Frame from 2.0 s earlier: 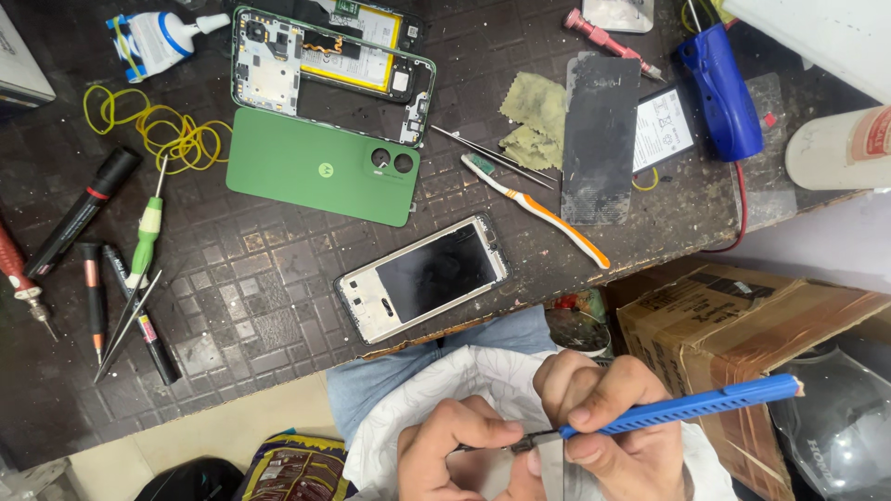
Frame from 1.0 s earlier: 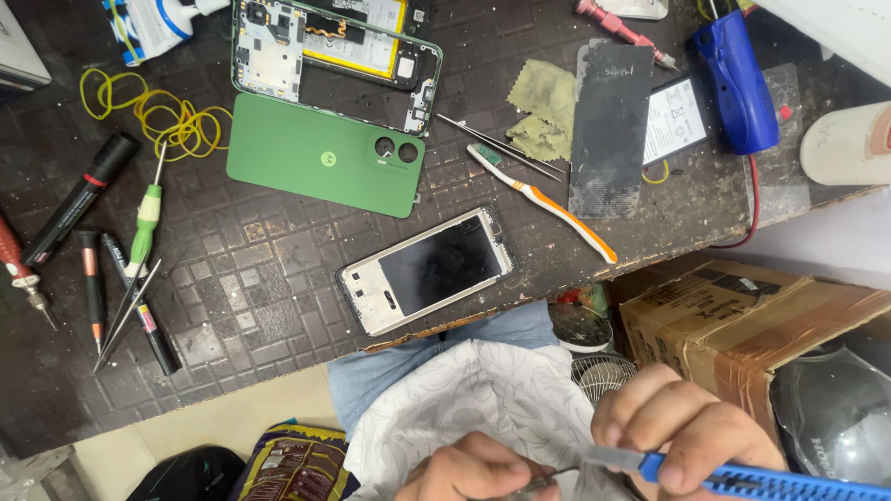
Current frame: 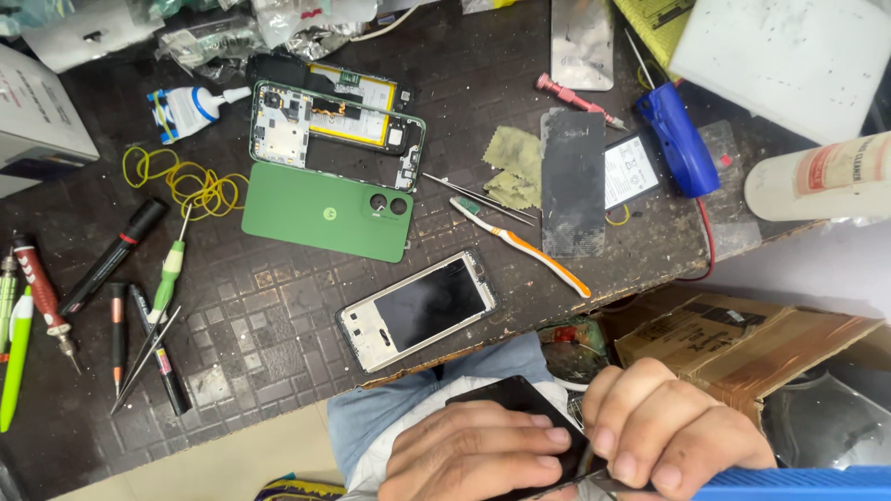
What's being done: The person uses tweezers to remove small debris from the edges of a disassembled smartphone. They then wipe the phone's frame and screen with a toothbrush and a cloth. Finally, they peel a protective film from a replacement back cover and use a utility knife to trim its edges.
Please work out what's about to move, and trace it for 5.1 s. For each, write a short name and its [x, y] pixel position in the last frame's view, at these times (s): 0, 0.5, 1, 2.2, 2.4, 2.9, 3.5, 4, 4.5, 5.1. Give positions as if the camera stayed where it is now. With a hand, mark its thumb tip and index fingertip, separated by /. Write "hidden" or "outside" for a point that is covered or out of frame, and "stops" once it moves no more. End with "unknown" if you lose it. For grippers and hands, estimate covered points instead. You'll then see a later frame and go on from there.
blue utility knife: [780, 487] [781, 489] [747, 402] [748, 457] [740, 433] [701, 342] [516, 312] [510, 273] [539, 285] [535, 269]
phone display panel with silver back and flex cable: [518, 424] [513, 421] [511, 428] [512, 446] [509, 446] [496, 427] [400, 400] [356, 401] [393, 355] [409, 379]
left hand: [568, 476]/[541, 451] [574, 473]/[537, 451] [564, 466]/[525, 437] [549, 451]/[512, 434] [542, 443]/[507, 431] [539, 429]/[499, 414] [416, 383]/[388, 382] [290, 365]/[285, 354] [337, 313]/[337, 301] [312, 328]/[361, 276]
right hand: [648, 498]/[670, 479] [630, 487]/[664, 476] [612, 467]/[633, 446] [594, 459]/[631, 442] [585, 450]/[616, 435] [565, 424]/[592, 403] [444, 331]/[456, 322] [434, 284]/[448, 279] [462, 290]/[478, 280] [450, 275]/[470, 263]

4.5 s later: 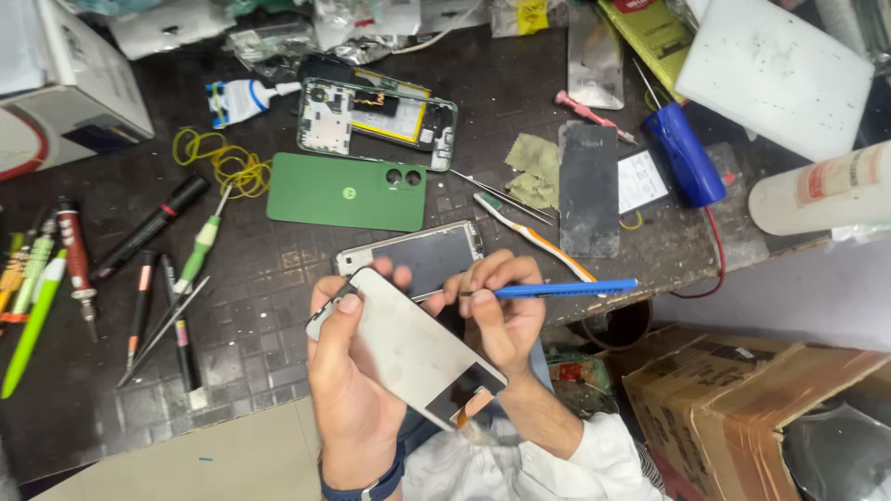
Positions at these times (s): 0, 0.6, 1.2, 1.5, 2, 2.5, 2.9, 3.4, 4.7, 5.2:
blue utility knife: [554, 289] [550, 275] [536, 280] [527, 283] [548, 315] [585, 319] hidden hidden hidden hidden
phone display panel with silver back and flex cable: [408, 351] [424, 372] [452, 379] [463, 372] [463, 397] [434, 423] [466, 418] [467, 417] [453, 417] [456, 411]
left hand: [355, 303]/[356, 293] [332, 310]/[383, 266] [362, 318]/[402, 275] [370, 300]/[419, 271] [417, 413]/[471, 323] [391, 443]/[455, 406] [433, 400]/[482, 387] [407, 419]/[491, 395] [402, 396]/[483, 393] [410, 381]/[482, 384]
right hand: [478, 292]/[494, 284] [466, 279]/[486, 268] [472, 321]/[461, 271] [451, 308]/[439, 297] [475, 308]/[476, 290] [520, 307]/[547, 298] [574, 479]/[571, 472] [575, 453]/[566, 449] [510, 451]/[517, 447] [495, 431]/[502, 428]

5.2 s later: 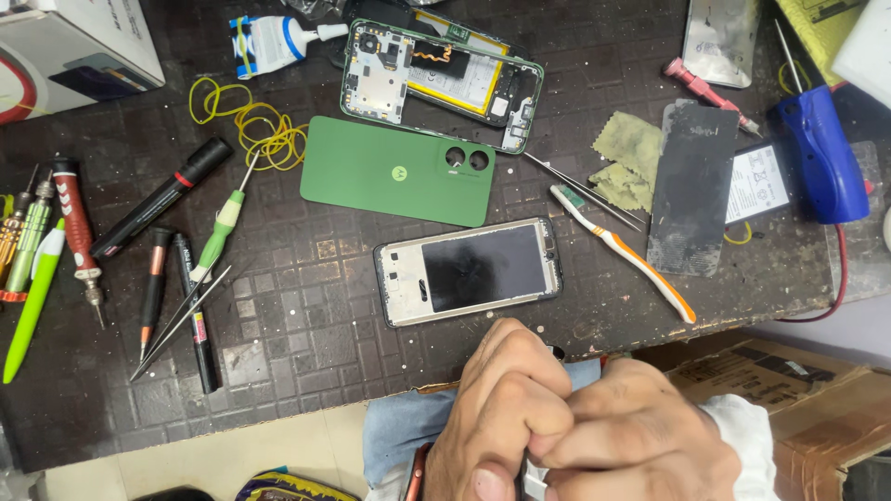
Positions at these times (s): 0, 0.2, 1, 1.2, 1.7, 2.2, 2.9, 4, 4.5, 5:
blue utility knife: hidden hidden [735, 464] [747, 479] [710, 482] [733, 428] [720, 422] [703, 454] [685, 455] [845, 383]
phone display panel with silver back and flex cable: [530, 480] [534, 480] [484, 438] [494, 452] [555, 445] [554, 451] [561, 455] [580, 456] [562, 449] [576, 407]
left hand: [486, 456]/[550, 430] [490, 456]/[551, 434] [514, 420]/[488, 371] [459, 345]/[453, 331] [523, 401]/[530, 355] [531, 378]/[508, 368] [556, 400]/[526, 373] [552, 399]/[540, 368] [531, 388]/[519, 341] [475, 363]/[458, 322]
right hand: [559, 483]/[564, 476] [563, 485]/[576, 488] [644, 436]/[693, 431] [699, 465]/[722, 439] [644, 484]/[681, 460] [673, 435]/[663, 393] [639, 424]/[650, 399] [630, 423]/[630, 381] [601, 419]/[600, 377] [829, 387]/[770, 379]

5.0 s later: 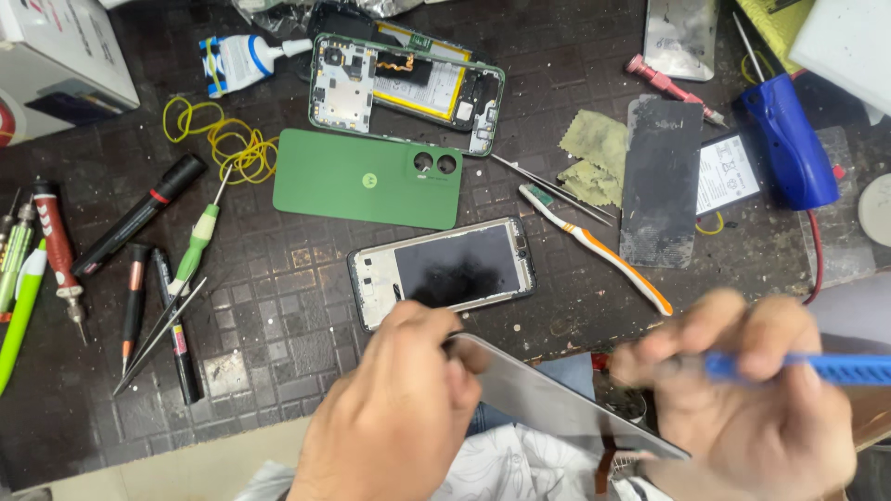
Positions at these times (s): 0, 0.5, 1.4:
blue utility knife: [821, 367] [697, 460] [775, 474]
phone display panel with silver back and flex cable: [557, 404] [611, 445] [637, 447]
left hand: [456, 364]/[437, 324] [501, 373]/[481, 356] [512, 379]/[508, 366]
right hand: [806, 373]/[749, 367] [640, 441]/[598, 395] [641, 466]/[625, 438]

